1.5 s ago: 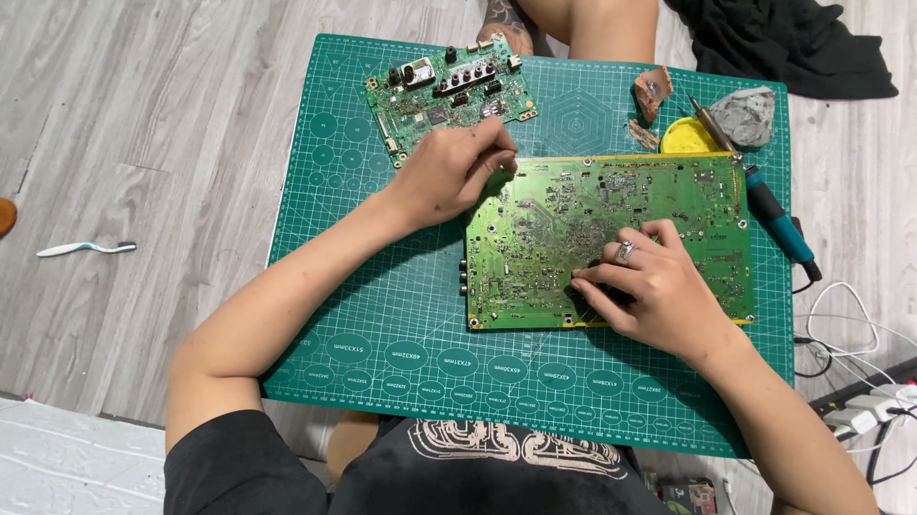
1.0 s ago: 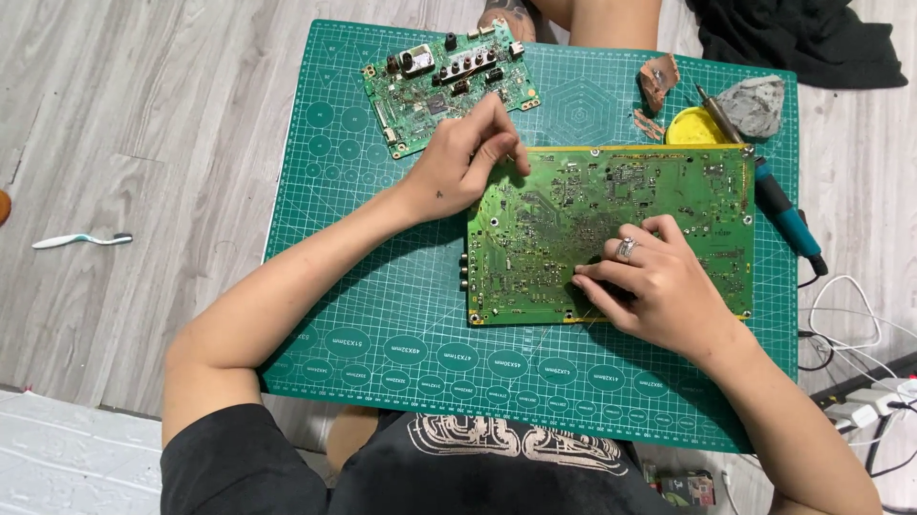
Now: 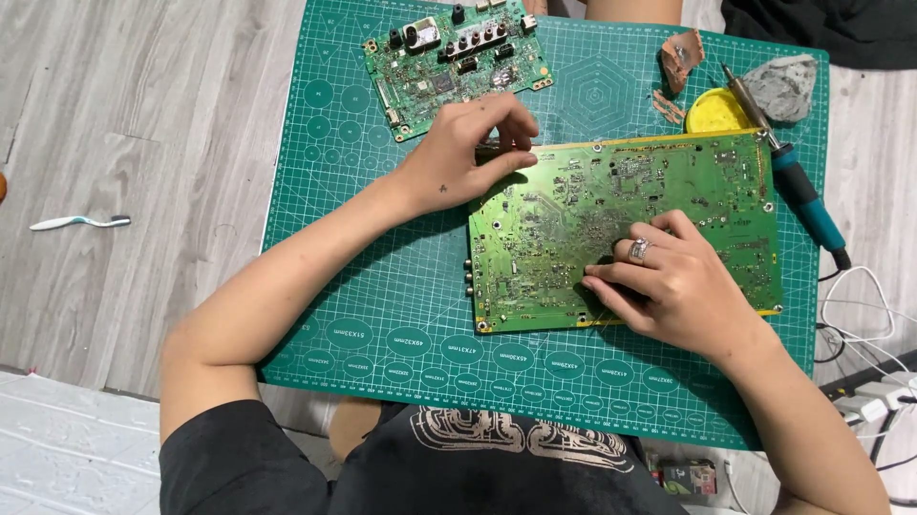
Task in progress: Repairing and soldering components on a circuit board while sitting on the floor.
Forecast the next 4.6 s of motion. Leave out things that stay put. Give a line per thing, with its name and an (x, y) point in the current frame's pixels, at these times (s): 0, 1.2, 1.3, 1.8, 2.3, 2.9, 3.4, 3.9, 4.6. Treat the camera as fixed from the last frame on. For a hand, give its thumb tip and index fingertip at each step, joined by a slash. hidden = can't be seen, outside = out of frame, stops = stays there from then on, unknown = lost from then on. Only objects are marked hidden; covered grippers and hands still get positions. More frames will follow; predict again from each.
metal tweezers: hidden hidden hidden (605, 277) (586, 266) (566, 254) (557, 262) stops
left hand: (534, 159)/(532, 137) (461, 124)/(476, 114) (477, 169)/(532, 127) (510, 247)/(502, 233) (507, 244)/(498, 235) (505, 253)/(516, 228) (503, 228)/(534, 154) (501, 228)/(527, 147) (510, 166)/(535, 137)
right hand: (591, 278)/(593, 273) (592, 275)/(597, 271) (592, 276)/(597, 272) (589, 287)/(583, 242) (595, 277)/(588, 244) (586, 254)/(570, 241) (584, 256)/(573, 253) (579, 258)/(573, 256) (576, 265)/(569, 254)

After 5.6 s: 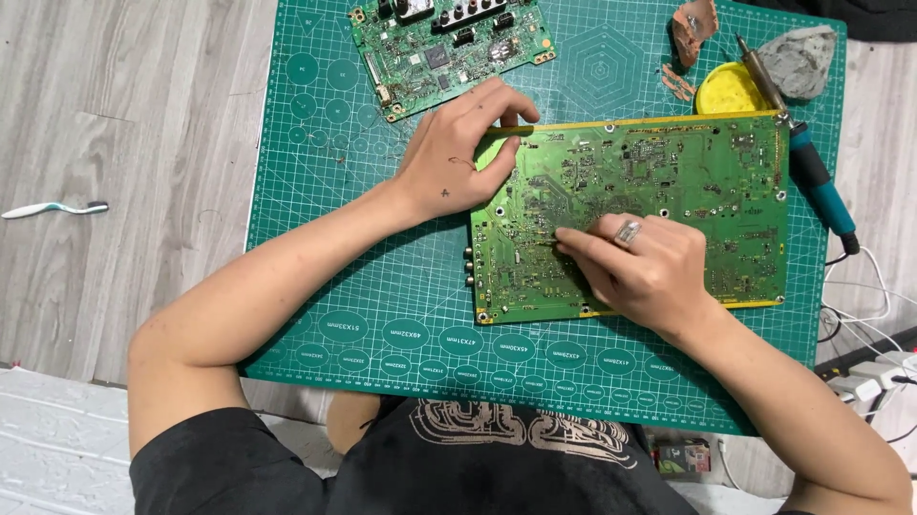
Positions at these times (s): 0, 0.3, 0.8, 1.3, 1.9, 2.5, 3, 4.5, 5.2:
large green circuit board: (629, 217) (628, 216) (629, 217) (630, 219) (635, 222) (657, 231) (663, 234) (658, 228) (631, 218)
metal tweezers: (556, 242) (555, 245) (557, 241) (557, 242) (564, 254) (578, 282) (574, 281) (575, 274) (556, 246)
left hand: (511, 140)/(528, 123) (511, 142)/(526, 125) (529, 133)/(530, 128) (529, 131)/(527, 132) (527, 138)/(535, 121) (540, 184)/(543, 174) (549, 206)/(545, 193) (542, 176)/(532, 174) (509, 123)/(516, 114)
right hand: (572, 234)/(564, 233) (568, 237)/(566, 235) (573, 229)/(571, 236) (573, 237)/(569, 241) (580, 248)/(576, 243) (594, 267)/(591, 268) (590, 267)/(589, 269) (595, 264)/(589, 263) (572, 238)/(565, 234)

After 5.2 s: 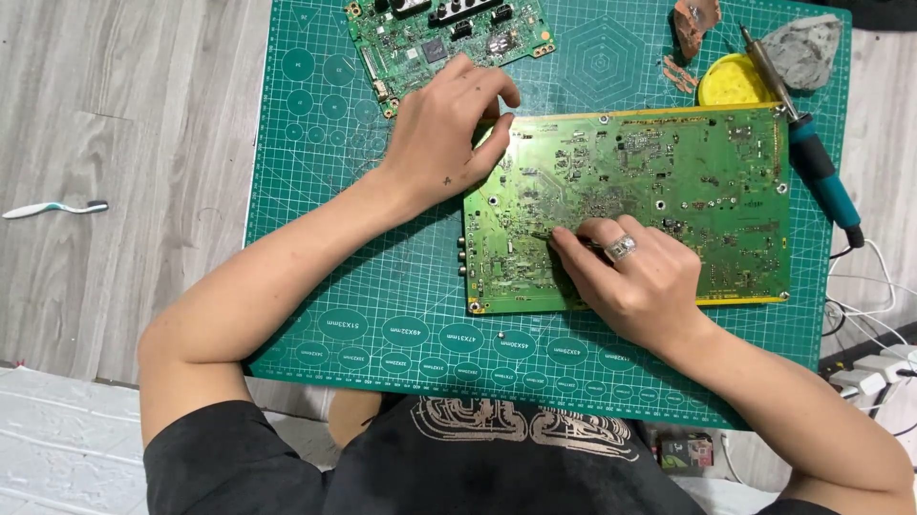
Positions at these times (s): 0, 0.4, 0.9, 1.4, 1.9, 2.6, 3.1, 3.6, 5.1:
metal tweezers: (550, 237) (548, 235) (556, 236) (549, 236) (552, 237) (556, 237) (552, 232) (550, 227) (571, 217)
left hand: (502, 114)/(509, 104) (501, 112)/(507, 104) (501, 114)/(507, 105) (502, 114)/(509, 104) (503, 115)/(510, 105) (515, 192)/(521, 158) (497, 227)/(503, 211) (502, 223)/(510, 199) (526, 203)/(519, 196)
right hand: (567, 230)/(560, 225) (569, 228)/(561, 226) (569, 229)/(566, 225) (568, 235)/(565, 223) (568, 233)/(566, 225) (573, 232)/(572, 228) (569, 226)/(568, 221) (566, 222)/(561, 223) (588, 213)/(586, 209)

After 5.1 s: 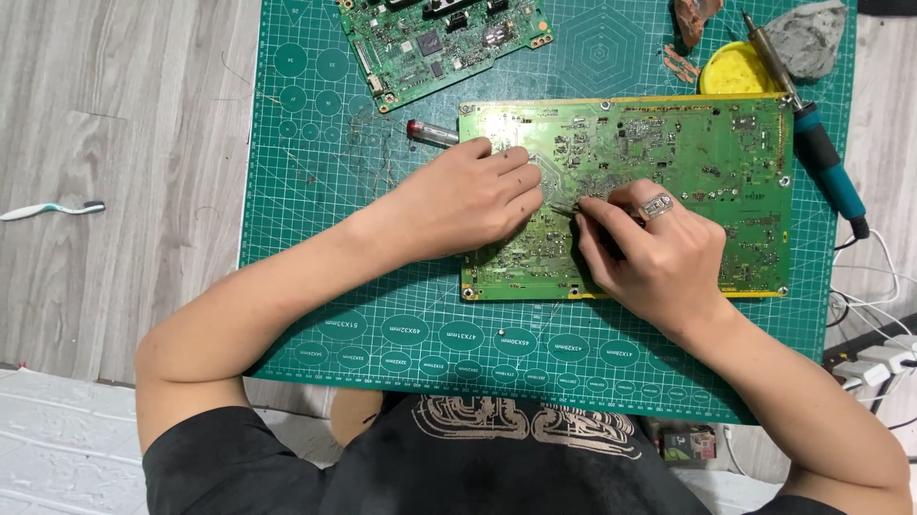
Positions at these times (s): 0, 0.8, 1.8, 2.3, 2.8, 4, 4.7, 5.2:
metal tweezers: (573, 210) (553, 224) (543, 227) stops
left hand: (527, 197)/(520, 190) (516, 201)/(505, 193) (505, 203)/(507, 206) (506, 206)/(509, 209) (505, 206)/(507, 209) (506, 208)/(505, 210) (504, 204)/(502, 208) (512, 204)/(500, 205)
right hand: (590, 206)/(589, 203) (567, 205)/(576, 220) (554, 224)/(560, 230) (558, 228)/(571, 236) (562, 227)/(568, 234) (560, 228)/(567, 234) (557, 227)/(564, 233) (554, 211)/(555, 219)

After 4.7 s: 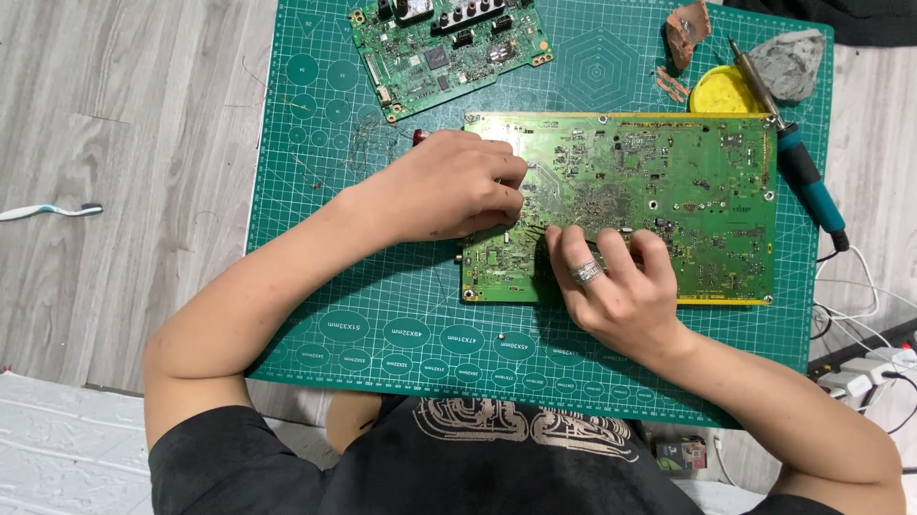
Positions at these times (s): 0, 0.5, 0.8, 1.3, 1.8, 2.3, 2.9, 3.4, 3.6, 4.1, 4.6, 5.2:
metal tweezers: (543, 232) (544, 231) (553, 228) (549, 225) (543, 222) (541, 223) (544, 221) (553, 229) (556, 231) (572, 213) (556, 216) (581, 215)
left hand: (505, 212)/(504, 216) (513, 213)/(502, 213) (515, 208)/(501, 202) (502, 162)/(535, 175) (509, 206)/(500, 200) (514, 207)/(502, 202) (516, 206)/(504, 198) (543, 205)/(531, 197) (541, 185)/(529, 178) (520, 197)/(506, 188) (518, 204)/(507, 197) (532, 220)/(521, 211)
right hand: (557, 234)/(563, 239) (554, 218)/(555, 226) (574, 220)/(562, 223) (572, 222)/(555, 221) (550, 217)/(548, 216) (546, 218)/(551, 220) (554, 216)/(546, 215) (564, 219)/(562, 222) (563, 225)/(560, 224) (579, 215)/(553, 211) (573, 210)/(551, 219) (600, 215)/(577, 211)

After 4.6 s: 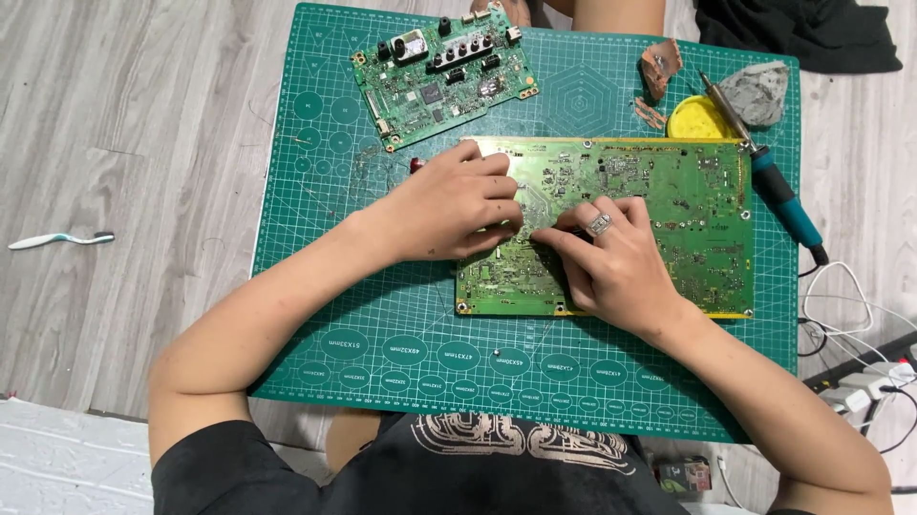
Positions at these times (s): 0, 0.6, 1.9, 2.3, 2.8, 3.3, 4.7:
metal tweezers: (545, 236) (567, 234) (574, 223) (596, 216) (600, 209) (621, 227) (613, 231)
clear tester screwdriver with red cap: (417, 164) (417, 164) (439, 161) (441, 183) (441, 183) (441, 183) hidden
left hand: (510, 226)/(499, 220) (522, 241)/(512, 233) (416, 143)/(425, 104) (372, 259)/(390, 201) (271, 64)/(200, 112) outside outside
right hand: (559, 230)/(540, 239) (585, 234)/(563, 231) (588, 241)/(573, 217) (620, 217)/(601, 213) (616, 221)/(603, 198) (609, 206)/(662, 125) (621, 126)/(600, 156)

